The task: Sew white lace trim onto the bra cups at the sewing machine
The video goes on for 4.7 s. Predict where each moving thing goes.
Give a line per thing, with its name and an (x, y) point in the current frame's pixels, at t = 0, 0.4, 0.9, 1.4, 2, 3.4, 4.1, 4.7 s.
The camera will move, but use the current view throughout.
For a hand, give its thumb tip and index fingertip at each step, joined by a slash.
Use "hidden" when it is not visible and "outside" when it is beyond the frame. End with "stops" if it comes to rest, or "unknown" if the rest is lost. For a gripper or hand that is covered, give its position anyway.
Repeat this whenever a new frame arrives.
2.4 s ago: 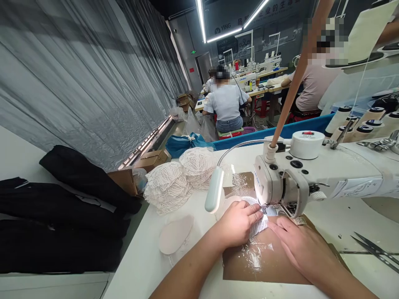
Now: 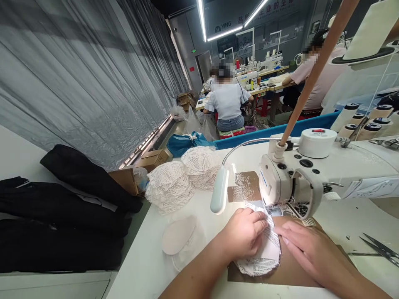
pale pink bra cup with white lace: (259, 241) (259, 241) (257, 231) (253, 219) (253, 214) (252, 210) stops
left hand: (262, 237)/(271, 227) (272, 243)/(272, 222) (263, 237)/(273, 220) (268, 233)/(271, 220) (270, 241)/(271, 226) (269, 236)/(266, 223) (262, 228)/(259, 231) (269, 238)/(268, 232)
right hand: (289, 238)/(273, 232) (288, 234)/(271, 227) (289, 229)/(271, 221) (289, 233)/(271, 223) (290, 229)/(273, 218) (289, 230)/(272, 221) (288, 234)/(276, 229) (289, 233)/(273, 226)

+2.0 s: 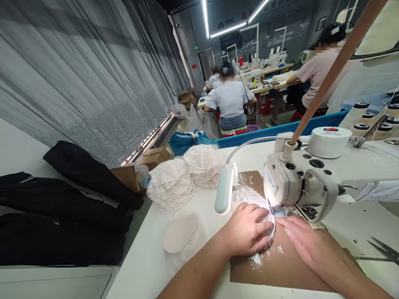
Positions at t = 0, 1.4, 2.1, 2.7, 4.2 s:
left hand: (274, 242)/(275, 227) (273, 237)/(270, 224) (265, 229)/(262, 231) (273, 239)/(272, 233) (272, 230)/(271, 225)
right hand: (294, 230)/(276, 219) (293, 231)/(276, 221) (292, 236)/(279, 230) (293, 234)/(276, 227) (296, 231)/(275, 220)

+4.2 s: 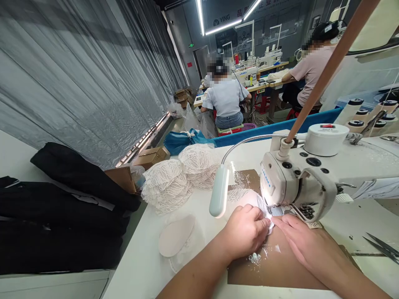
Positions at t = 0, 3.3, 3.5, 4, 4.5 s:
pale pink bra cup with white lace: (252, 208) (227, 202) stops
pale pink bra cup with white lace: (177, 238) hidden (272, 261) (275, 251) (279, 257)
right hand: (294, 230)/(272, 219) (288, 230)/(281, 232) (292, 238)/(289, 247) (284, 241)/(278, 239) (286, 235)/(275, 229)

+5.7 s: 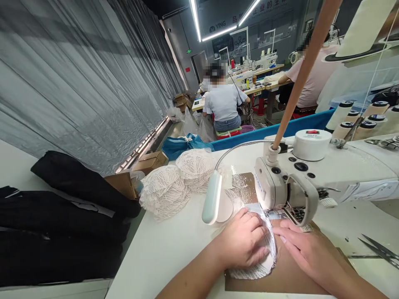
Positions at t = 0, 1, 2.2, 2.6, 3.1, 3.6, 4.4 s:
pale pink bra cup with white lace: (256, 245) (254, 242) (252, 237) (252, 237) (253, 238) (254, 241) (254, 245)
left hand: (271, 253)/(268, 234) (260, 243)/(269, 237) (260, 244)/(259, 242) (260, 237)/(260, 233) (261, 240)/(262, 234) (266, 254)/(270, 236) (267, 246)/(270, 230)
right hand: (287, 237)/(273, 232) (289, 240)/(267, 227) (287, 239)/(266, 223) (287, 241)/(266, 234) (291, 242)/(269, 234) (290, 240)/(268, 227) (292, 238)/(268, 226)

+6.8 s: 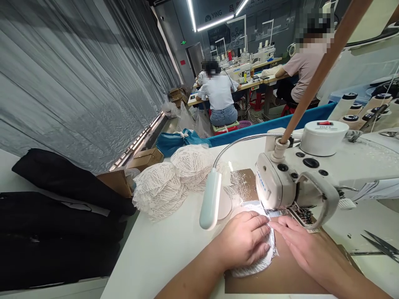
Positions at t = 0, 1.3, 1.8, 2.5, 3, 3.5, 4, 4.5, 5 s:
pale pink bra cup with white lace: (254, 240) (250, 224) (249, 219) stops
left hand: (272, 248)/(275, 231) (263, 230)/(264, 213) (264, 243)/(255, 234) (262, 238)/(261, 228) (265, 247)/(269, 226) (261, 241)/(268, 226) (252, 244)/(268, 242) (257, 245)/(268, 246) (256, 246)/(268, 242)

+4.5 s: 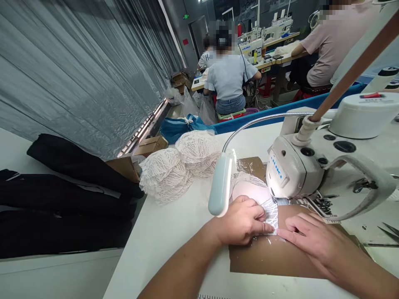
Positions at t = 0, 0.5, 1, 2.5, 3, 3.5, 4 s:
pale pink bra cup with white lace: (254, 203) (255, 203) (255, 203) (252, 196) (266, 223) (268, 225) (259, 209)
left hand: (263, 231)/(274, 232) (261, 231)/(274, 228) (268, 221)/(275, 210) (274, 226)/(264, 197) (278, 230)/(277, 216) (279, 232)/(280, 215) (265, 219)/(272, 208)
right hand: (303, 241)/(276, 233) (304, 245)/(276, 236) (304, 246)/(277, 238) (302, 222)/(280, 208) (301, 234)/(284, 227) (301, 240)/(288, 240) (299, 228)/(277, 215)

